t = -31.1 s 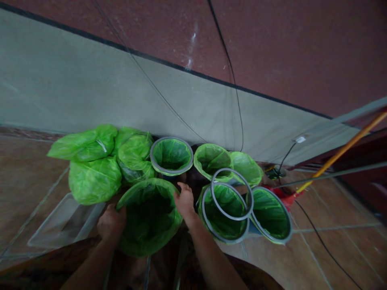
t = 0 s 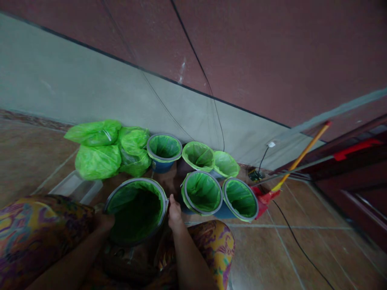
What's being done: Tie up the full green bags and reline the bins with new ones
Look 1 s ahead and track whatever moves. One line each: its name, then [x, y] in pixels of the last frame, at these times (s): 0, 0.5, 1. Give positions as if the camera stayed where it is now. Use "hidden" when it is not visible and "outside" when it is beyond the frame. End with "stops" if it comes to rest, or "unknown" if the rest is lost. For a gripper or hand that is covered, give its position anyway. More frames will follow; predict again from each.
grey plastic bin ring: [136, 212] [140, 217] [140, 219]

